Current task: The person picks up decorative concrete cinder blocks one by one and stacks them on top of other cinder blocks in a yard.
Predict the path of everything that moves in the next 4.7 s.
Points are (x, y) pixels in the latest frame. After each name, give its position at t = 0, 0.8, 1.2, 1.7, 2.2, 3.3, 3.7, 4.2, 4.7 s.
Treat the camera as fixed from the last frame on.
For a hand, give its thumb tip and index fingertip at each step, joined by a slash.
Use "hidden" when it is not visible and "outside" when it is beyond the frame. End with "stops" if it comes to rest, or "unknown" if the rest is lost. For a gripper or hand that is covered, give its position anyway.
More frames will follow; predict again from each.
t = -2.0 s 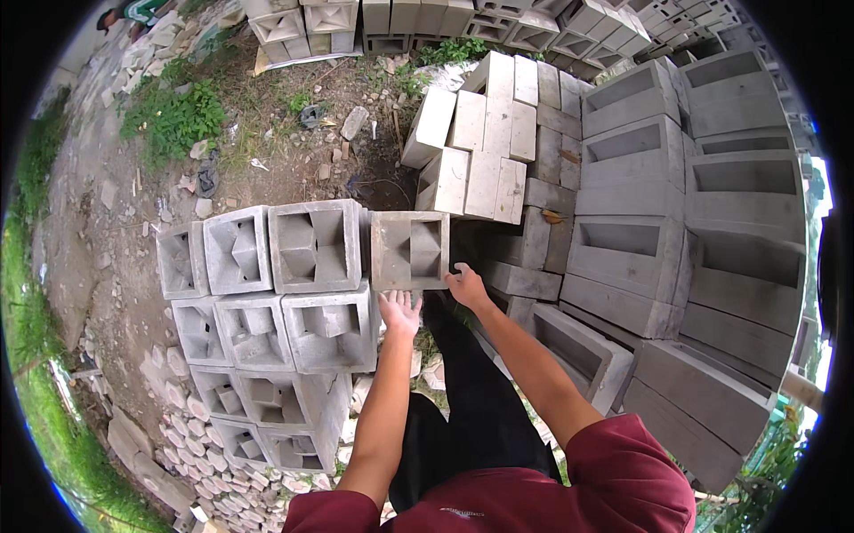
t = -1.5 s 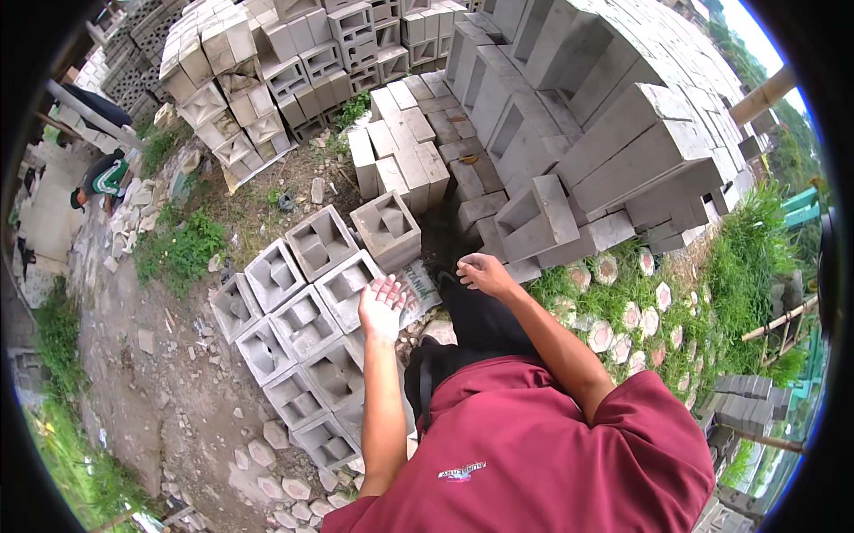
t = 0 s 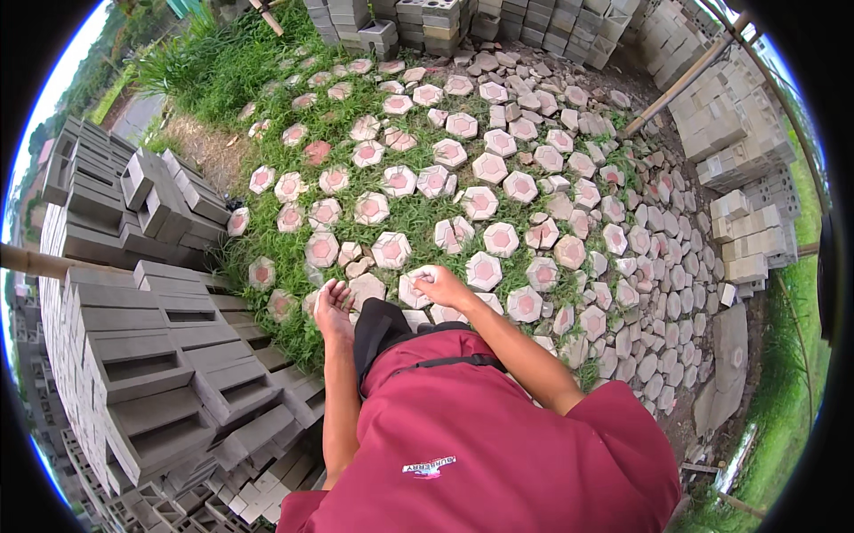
left hand: (325, 288)/(334, 280) (412, 130)/(418, 134) (461, 104)/(466, 109) (504, 57)/(509, 62) (520, 41)/(524, 47) (489, 8)/(493, 13) outside/(495, 1) (484, 10)/(488, 13) (478, 20)/(481, 24)
right hand: (413, 281)/(411, 281) (488, 144)/(482, 149) (516, 122)/(511, 128) (547, 65)/(543, 68) (545, 52)/(542, 56) (520, 5)/(517, 9) outside/(513, 2) (503, 10)/(502, 13) (489, 22)/(490, 22)

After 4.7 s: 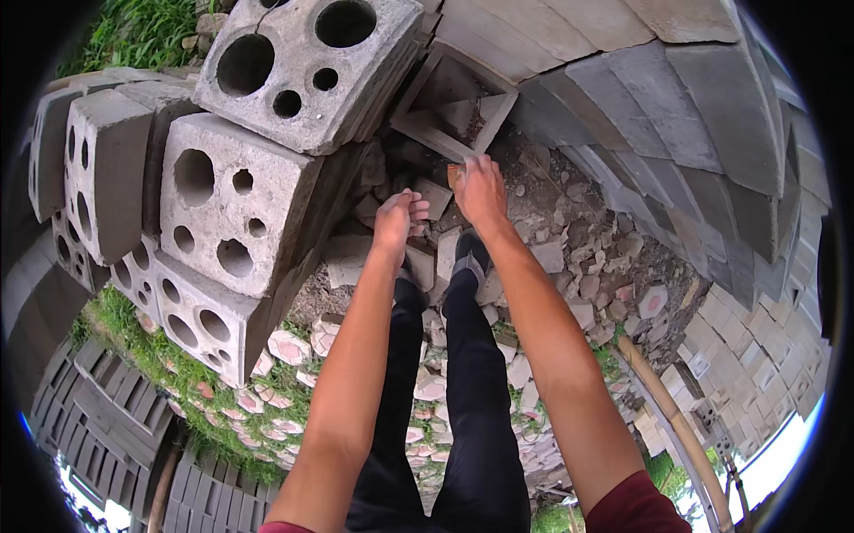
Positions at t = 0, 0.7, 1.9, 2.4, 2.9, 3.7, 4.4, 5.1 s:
brownish-gray concrete block with star pattern: (454, 103) (452, 104) (494, 443) outside outside outside outside outside
left hand: (409, 185)/(420, 192) (408, 242)/(418, 249) (348, 468)/(402, 419) outside/(391, 532) outside outside outside outside
right hand: (461, 171)/(469, 158) (447, 139)/(459, 123) (609, 414)/(562, 386) outside outside outside outside outside

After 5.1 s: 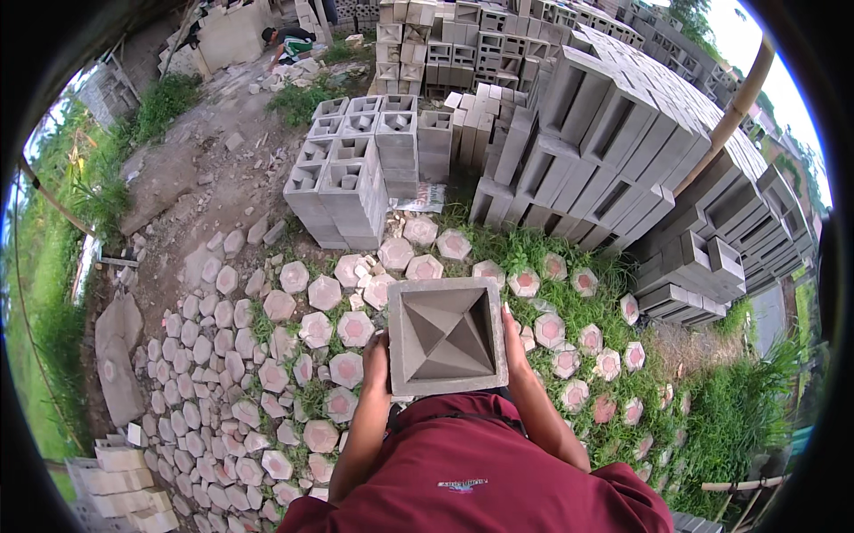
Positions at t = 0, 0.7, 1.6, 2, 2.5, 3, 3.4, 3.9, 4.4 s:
brownish-gray concrete block with star pattern: (447, 336) (442, 148) (424, 77) (430, 74) (446, 73) (440, 92) (437, 102) stops
left hand: (383, 332)/(399, 334) (393, 168)/(407, 174) (399, 98)/(407, 104) (408, 90)/(412, 99) (421, 90)/(425, 99) (421, 117)/(429, 116) (419, 127)/(425, 123) (418, 130)/(423, 128) (420, 130)/(423, 130)
right hand: (505, 311)/(479, 313) (476, 152)/(464, 164) (446, 90)/(452, 100) (451, 93)/(452, 100) (468, 93)/(467, 98) (460, 108)/(459, 111) (455, 117)/(456, 120) stops

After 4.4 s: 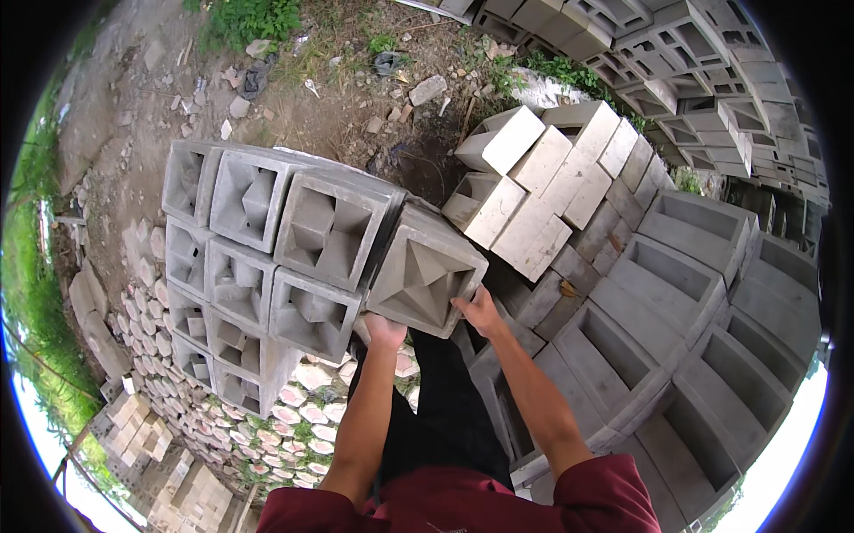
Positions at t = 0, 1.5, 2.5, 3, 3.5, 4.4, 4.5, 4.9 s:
brownish-gray concrete block with star pattern: (427, 273) (388, 341) hidden hidden hidden hidden hidden hidden
left hand: (374, 293)/(386, 280) (261, 381)/(271, 364) (311, 521)/(306, 511) (281, 532)/(277, 524) outside/(302, 531) outside outside outside
right hand: (453, 300)/(456, 279) (341, 385)/(341, 369) (266, 500)/(264, 492) (247, 511)/(247, 506) (275, 526)/(277, 524) outside outside outside

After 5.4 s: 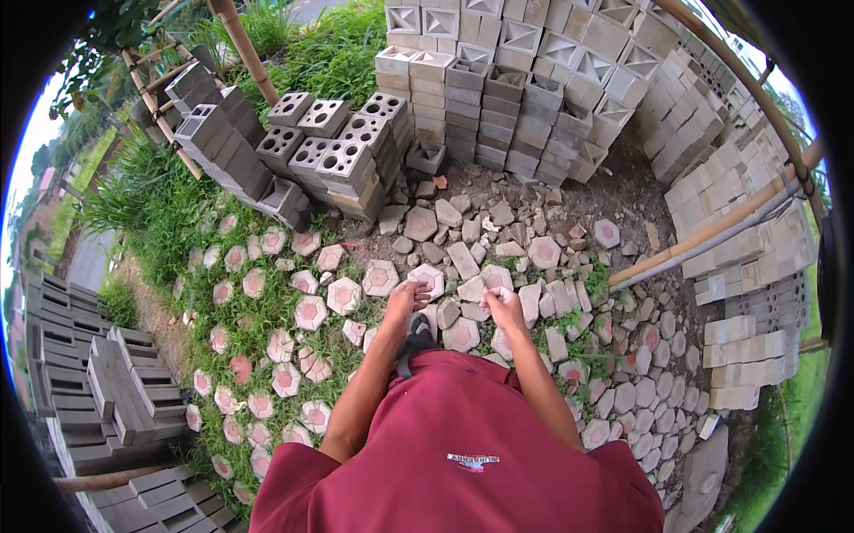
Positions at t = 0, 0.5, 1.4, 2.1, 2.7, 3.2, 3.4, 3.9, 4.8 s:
light gray concrete block with pyramid pattern: (426, 156) (426, 156) (426, 156) (427, 157) (423, 147) (439, 126) (460, 102) (484, 136) (458, 325)
left hand: (416, 282)/(426, 284) (377, 233)/(388, 236) (403, 149)/(408, 153) (416, 175)/(416, 178) (411, 160)/(415, 173) (420, 131)/(438, 147) (438, 98)/(459, 117) (491, 104)/(499, 132) (519, 304)/(494, 326)
right hand: (483, 291)/(483, 298) (445, 222)/(446, 225) (422, 145)/(425, 148) (427, 168)/(427, 167) (425, 145)/(432, 148) (454, 110)/(452, 121) (485, 95)/(475, 104) (499, 166)/(492, 165) (411, 367)/(427, 357)

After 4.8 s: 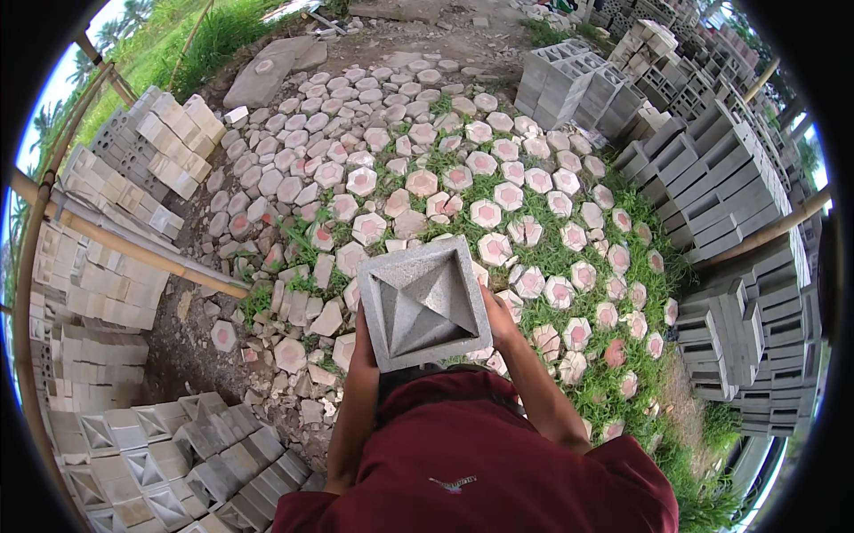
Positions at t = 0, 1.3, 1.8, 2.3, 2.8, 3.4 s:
light gray concrete block with pyramid pattern: (424, 302) (516, 104) (554, 90) (584, 84) (598, 74) (622, 73)
left hand: (360, 297)/(390, 292) (484, 95)/(499, 107) (522, 90)/(535, 99) (567, 75)/(574, 86) (580, 64)/(586, 76) (601, 65)/(605, 77)
right hand: (482, 280)/(461, 288) (553, 136)/(538, 139) (587, 115)/(573, 119) (610, 107)/(601, 111) (621, 95)/(612, 100) (642, 87)/(633, 91)

